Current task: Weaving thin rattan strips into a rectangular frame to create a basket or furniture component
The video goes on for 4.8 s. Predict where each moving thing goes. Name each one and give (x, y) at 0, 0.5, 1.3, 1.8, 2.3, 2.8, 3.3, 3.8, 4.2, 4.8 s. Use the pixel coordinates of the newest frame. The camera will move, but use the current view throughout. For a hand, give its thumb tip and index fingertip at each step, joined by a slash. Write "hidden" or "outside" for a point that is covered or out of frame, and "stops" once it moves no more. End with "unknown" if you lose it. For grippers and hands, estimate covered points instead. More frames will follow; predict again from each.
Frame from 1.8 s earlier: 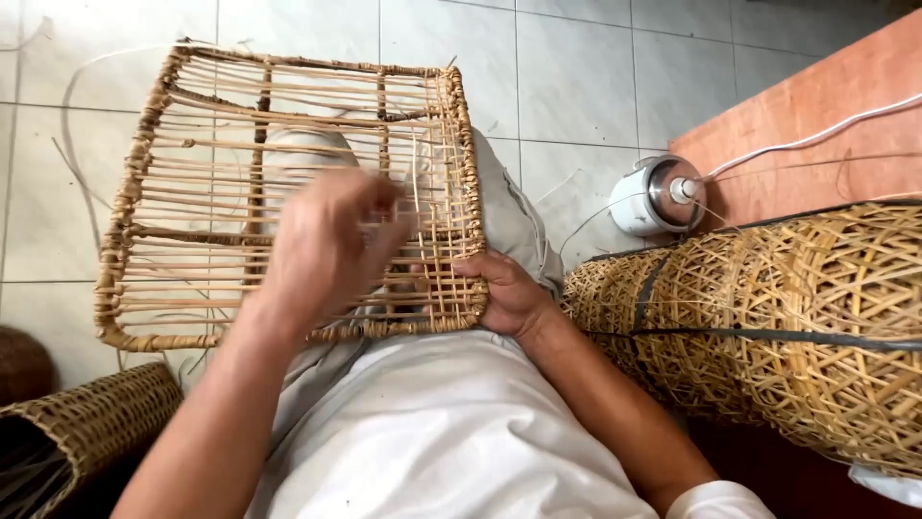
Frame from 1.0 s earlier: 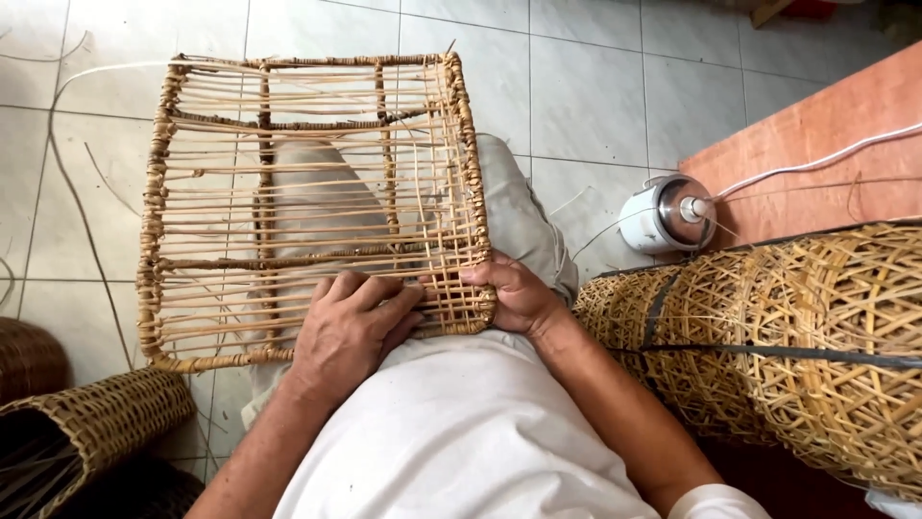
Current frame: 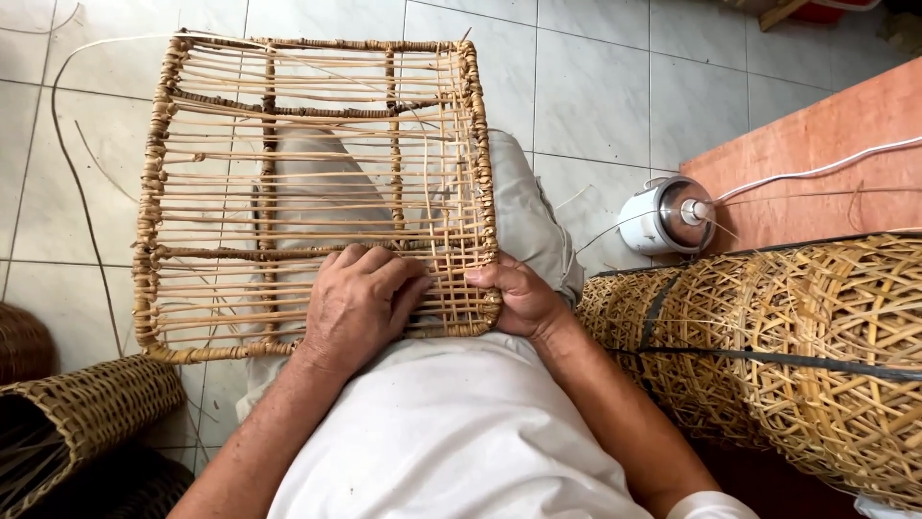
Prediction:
rectangular woven rattan frame: (320, 196) (322, 196) (320, 200) (323, 200) (322, 203) (325, 203) (326, 202) (319, 192) (305, 177) (346, 185)
long thin rattan strip: (56, 81) (59, 81) (68, 77) (74, 81) (65, 84) (70, 80) (87, 78) (18, 110) outside (51, 110)
left hand: (425, 279)/(420, 273) (430, 276)/(427, 270) (425, 265)/(425, 258) (435, 268)/(434, 259) (421, 250)/(419, 244) (432, 249)/(428, 245) (333, 149)/(321, 124) (131, 151)/(117, 129) (94, 132)/(100, 128) (427, 329)/(435, 300)
right hand: (471, 278)/(453, 246) (473, 279)/(455, 247) (470, 280)/(454, 249) (471, 281)/(453, 249) (471, 284)/(454, 252) (474, 285)/(455, 253) (470, 288)/(451, 254) (503, 313)/(463, 270) (470, 217)/(447, 187) (478, 196)/(466, 169)

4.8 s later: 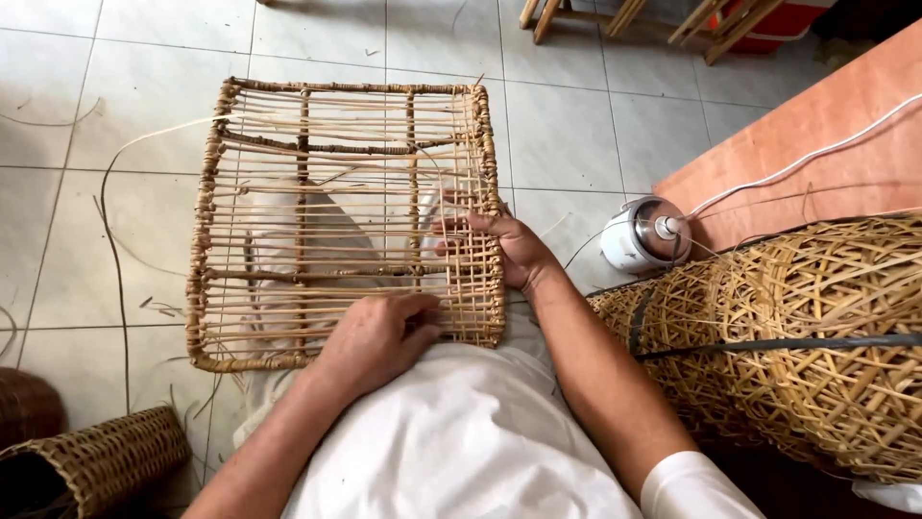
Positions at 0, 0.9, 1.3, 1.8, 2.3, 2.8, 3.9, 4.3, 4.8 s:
rectangular woven rattan frame: (350, 216) (351, 211) (350, 218) (349, 216) (351, 215) (350, 216) (343, 200) (337, 181) (332, 192)
long thin rattan strip: (109, 164) (127, 151) (128, 156) (130, 157) (141, 160) (131, 163) (140, 149) (74, 173) (60, 193)
left hand: (433, 335)/(437, 309) (447, 340)/(452, 297) (458, 325)/(456, 291) (461, 327)/(460, 286) (467, 325)/(463, 301) (452, 343)/(457, 324) (428, 254)/(428, 251) (438, 253)/(433, 255) (436, 253)/(435, 256)
right hand: (468, 216)/(456, 194) (477, 206)/(460, 200) (480, 210)/(461, 199) (480, 203)/(451, 210) (485, 206)/(454, 207) (484, 201)/(450, 196) (485, 210)/(458, 201) (492, 217)/(464, 201) (472, 245)/(463, 225)

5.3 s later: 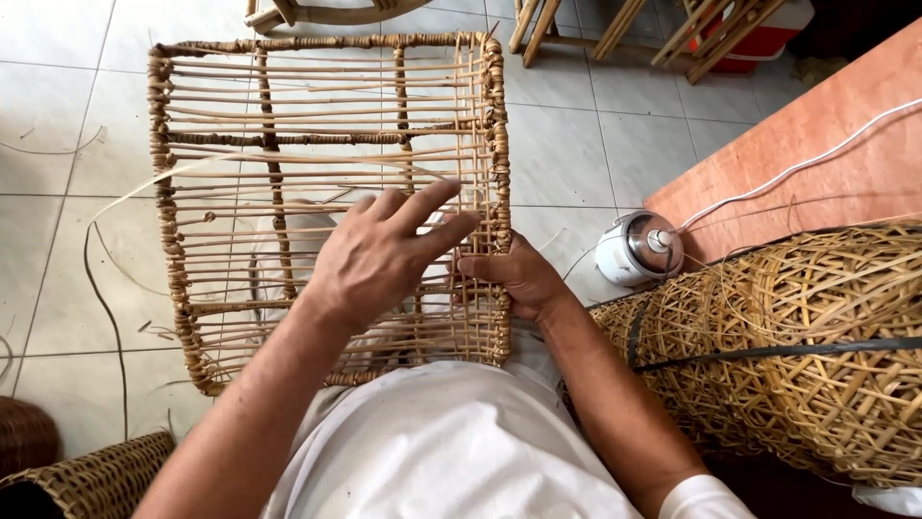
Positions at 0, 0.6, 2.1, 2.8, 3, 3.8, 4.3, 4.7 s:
rectangular woven rattan frame: (336, 213) (361, 229) (367, 181) (367, 181) (367, 181) (351, 241) (355, 230) (355, 230)
long thin rattan strip: (91, 222) (99, 192) (472, 130) (360, 45) (445, 44) (707, 270) (771, 243) (828, 260)
left hand: (432, 231)/(469, 215) (416, 175)/(409, 173) (213, 35)/(216, 12) outside (295, 16)/(300, 26) (260, 89)/(261, 87) (458, 175)/(470, 174) (370, 207)/(373, 204)
right hand: (466, 273)/(462, 238) (462, 254)/(453, 229) (530, 155)/(500, 203) (570, 179)/(540, 219) (557, 128)/(499, 157) (838, 124)/(796, 133) (473, 172)/(465, 112) (516, 204)/(503, 199)

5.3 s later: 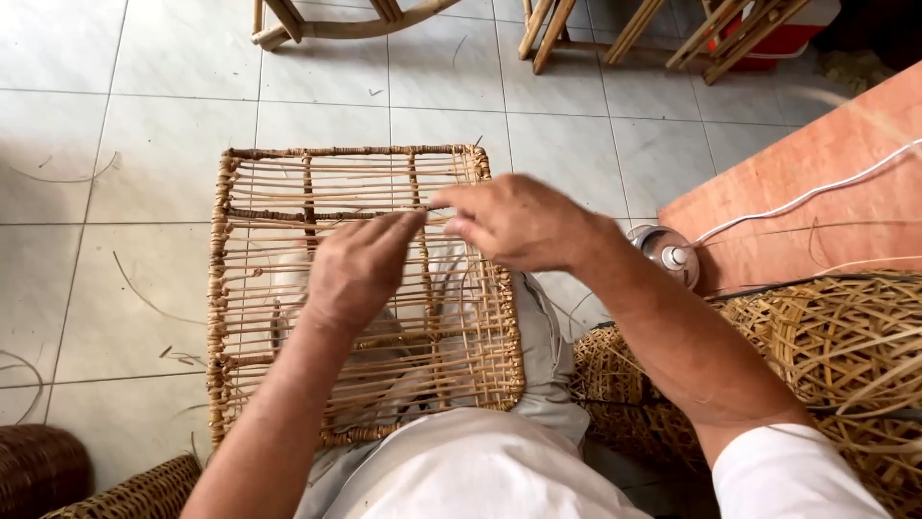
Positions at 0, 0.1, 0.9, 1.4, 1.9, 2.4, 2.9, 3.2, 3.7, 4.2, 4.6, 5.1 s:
long thin rattan strip: (864, 389) (870, 381) (825, 383) (508, 451) (487, 434) (454, 303) (434, 300) (456, 379) (425, 293) (413, 371) (415, 368) (418, 365)
left hand: (404, 228)/(420, 218) (418, 235)/(432, 225) (406, 293)/(405, 297) (425, 300)/(418, 304) (440, 301)/(426, 296) (444, 304)/(431, 302) (444, 304)/(447, 300) (447, 305)/(454, 297) (442, 285)/(445, 283) (421, 299)/(418, 284) (422, 300)/(418, 294) (417, 286)/(418, 291)
right hand: (457, 221)/(430, 202) (453, 237)/(427, 225) (495, 287)/(489, 288) (500, 297)/(485, 297) (500, 298)/(491, 306) (502, 327)/(474, 311) (500, 327)/(490, 325) (496, 331)/(484, 331) (511, 341)/(488, 333) (509, 338)/(486, 322) stops

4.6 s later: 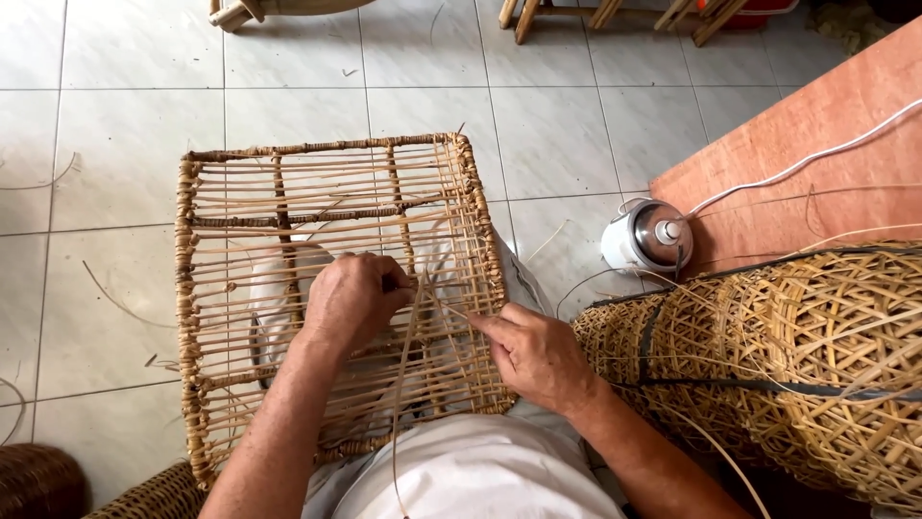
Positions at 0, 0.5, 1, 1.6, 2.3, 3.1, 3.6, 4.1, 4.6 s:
long thin rattan strip: (401, 375) (403, 372) (397, 372) (383, 375) (367, 373) (387, 373) stops
left hand: (403, 302)/(399, 296) (397, 287)/(398, 293) (412, 292)/(406, 291) (424, 291)/(410, 288) (415, 267)/(406, 270) (408, 280)/(401, 258) (409, 279)/(391, 265) (409, 276)/(380, 265) (410, 271)/(403, 274)
right hand: (496, 334)/(472, 323) (492, 335)/(473, 324) (485, 339)/(467, 330) (497, 359)/(471, 334) (507, 368)/(475, 327) (502, 357)/(480, 332) stops

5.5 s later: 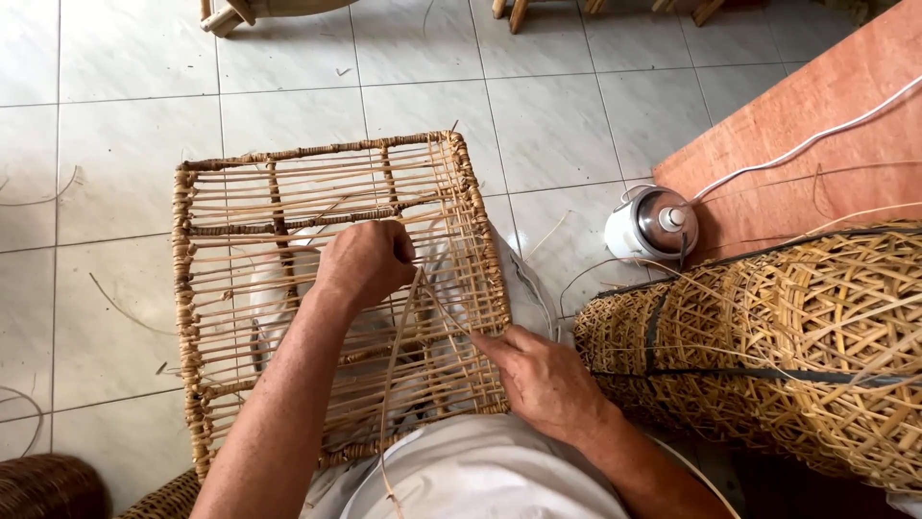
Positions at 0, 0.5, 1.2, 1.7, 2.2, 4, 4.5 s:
long thin rattan strip: (392, 369) (378, 368) (366, 369) (365, 370) (366, 371) hidden (339, 229)
left hand: (397, 270)/(404, 265) (397, 248)/(401, 238) (401, 258)/(382, 251) (397, 255)/(382, 246) (396, 256)/(376, 255) unknown
right hand: (507, 363)/(475, 333) (498, 357)/(463, 316) (513, 368)/(490, 336) (516, 370)/(490, 339) (525, 371)/(491, 341) (519, 320)/(495, 295) (389, 284)/(383, 260)

